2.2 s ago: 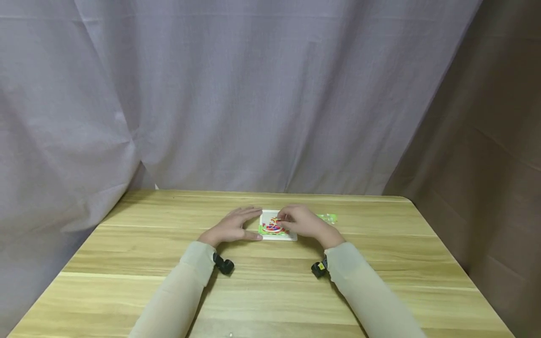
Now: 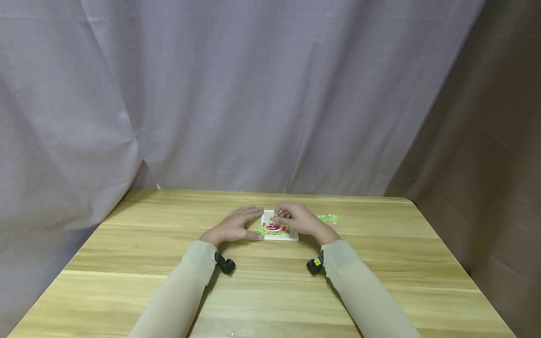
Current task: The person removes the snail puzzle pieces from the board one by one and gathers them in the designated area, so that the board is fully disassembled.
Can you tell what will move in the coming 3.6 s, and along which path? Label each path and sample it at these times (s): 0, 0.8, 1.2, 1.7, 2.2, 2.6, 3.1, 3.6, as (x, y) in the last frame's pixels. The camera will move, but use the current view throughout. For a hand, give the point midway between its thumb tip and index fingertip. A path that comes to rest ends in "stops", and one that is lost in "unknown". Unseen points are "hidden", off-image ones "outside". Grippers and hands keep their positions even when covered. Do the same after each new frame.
orange and purple snail puzzle piece: (277, 219) (285, 218) (315, 224) (323, 230) stops
right hand: (284, 219) (294, 215) (324, 219) (333, 227) stops

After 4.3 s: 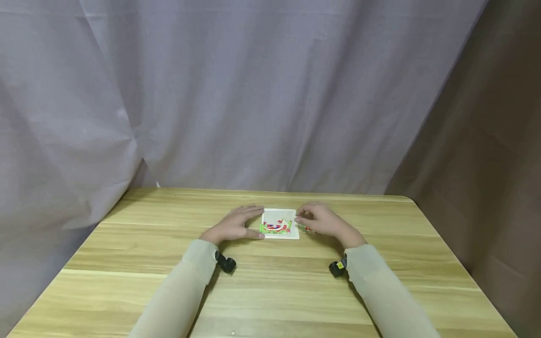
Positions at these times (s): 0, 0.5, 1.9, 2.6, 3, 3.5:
white, red and green puzzle piece: (287, 223) (287, 222) (293, 220) (320, 221) (336, 229) (337, 229)
right hand: (305, 218) (298, 222) (306, 219) (333, 220) (346, 226) (346, 226)

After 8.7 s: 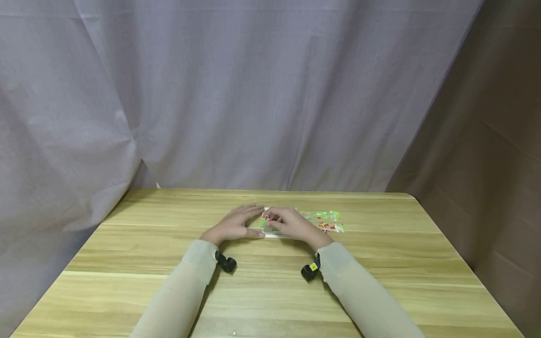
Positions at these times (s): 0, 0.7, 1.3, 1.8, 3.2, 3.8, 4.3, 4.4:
green and purple corner puzzle piece: (266, 223) (294, 240) (308, 245) stops
right hand: (273, 221) (300, 235) (314, 243) (316, 241) (315, 235) (316, 235) (305, 229) (298, 225)

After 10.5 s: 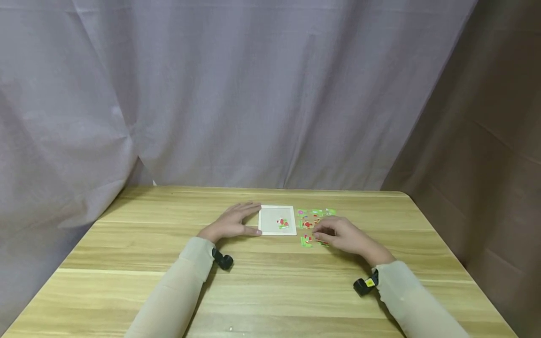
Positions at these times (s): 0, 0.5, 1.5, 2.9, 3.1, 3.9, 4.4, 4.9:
right hand: (322, 234) (311, 230) (290, 223) stops

